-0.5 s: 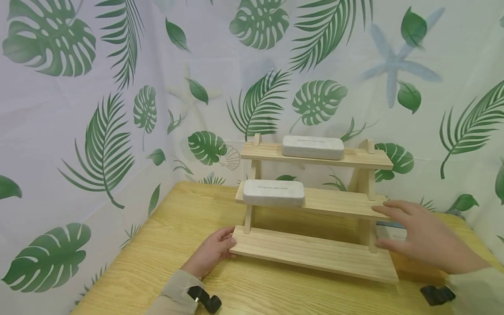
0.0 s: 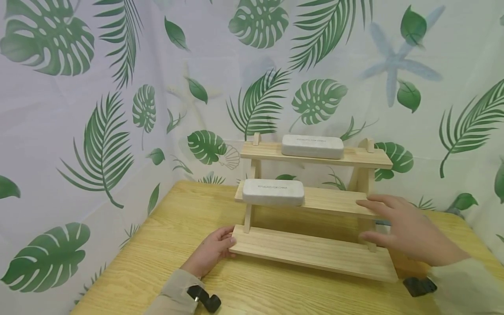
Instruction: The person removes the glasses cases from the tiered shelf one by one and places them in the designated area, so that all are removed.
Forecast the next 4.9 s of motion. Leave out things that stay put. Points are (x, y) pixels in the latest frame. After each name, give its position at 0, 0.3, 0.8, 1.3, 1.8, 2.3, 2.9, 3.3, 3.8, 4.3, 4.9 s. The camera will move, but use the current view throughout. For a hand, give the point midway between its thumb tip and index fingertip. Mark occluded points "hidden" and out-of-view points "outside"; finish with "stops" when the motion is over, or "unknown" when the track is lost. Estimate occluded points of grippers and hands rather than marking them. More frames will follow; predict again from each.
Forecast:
white glasses case: (273, 192) (273, 192) (273, 192) (273, 192) (273, 192) (273, 192) (273, 192) (273, 192) (274, 193) (278, 197) (283, 202)
right hand: (357, 213) (349, 210) (333, 202) (314, 197) (299, 192) (285, 189) (272, 188) (270, 191) (272, 191) (275, 193) (280, 199)

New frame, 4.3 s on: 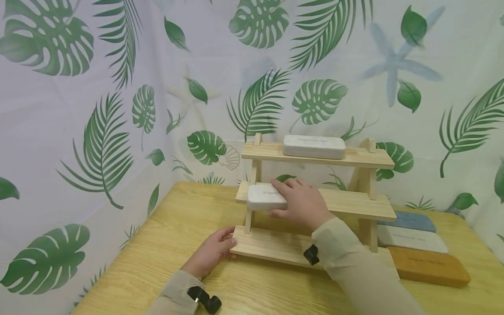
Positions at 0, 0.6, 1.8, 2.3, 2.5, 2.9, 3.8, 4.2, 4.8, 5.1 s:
white glasses case: (278, 197) (283, 203) (303, 215) (312, 217) (317, 218) (328, 221) (387, 236) (425, 255) (448, 290) (444, 292)
right hand: (276, 194) (280, 199) (298, 209) (306, 212) (311, 213) (322, 215) (377, 231) (410, 248) (433, 272) (431, 275)

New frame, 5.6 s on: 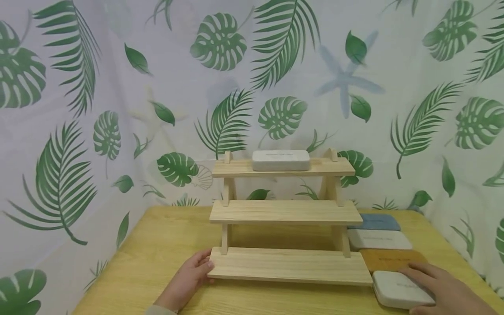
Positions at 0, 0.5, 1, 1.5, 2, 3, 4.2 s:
white glasses case: (409, 290) (411, 290) (409, 281) (401, 271) (402, 271) (406, 278) (406, 278)
right hand: (396, 275) (393, 277) (391, 270) (386, 264) (386, 262) (380, 245) (349, 212)

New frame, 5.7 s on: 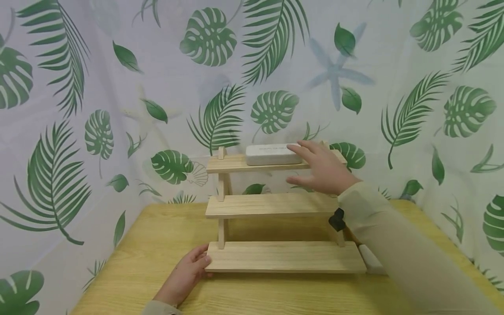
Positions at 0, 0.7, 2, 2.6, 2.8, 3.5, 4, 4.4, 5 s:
white glasses case: (274, 154) (274, 154) (275, 157) (278, 160) (280, 162) (285, 167) (292, 170) (300, 174) (319, 187)
right hand: (292, 163) (277, 153) (271, 156) (275, 161) (276, 162) (281, 166) (287, 170) (294, 175) (312, 185)

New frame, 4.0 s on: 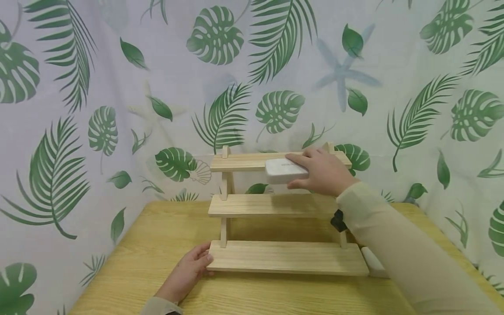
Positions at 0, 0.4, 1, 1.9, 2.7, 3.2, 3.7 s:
white glasses case: (296, 171) (304, 175) (323, 188) (372, 230) (401, 268) (411, 282) (409, 289)
right hand: (291, 170) (298, 175) (316, 186) (361, 225) (385, 259) (393, 269) (393, 276)

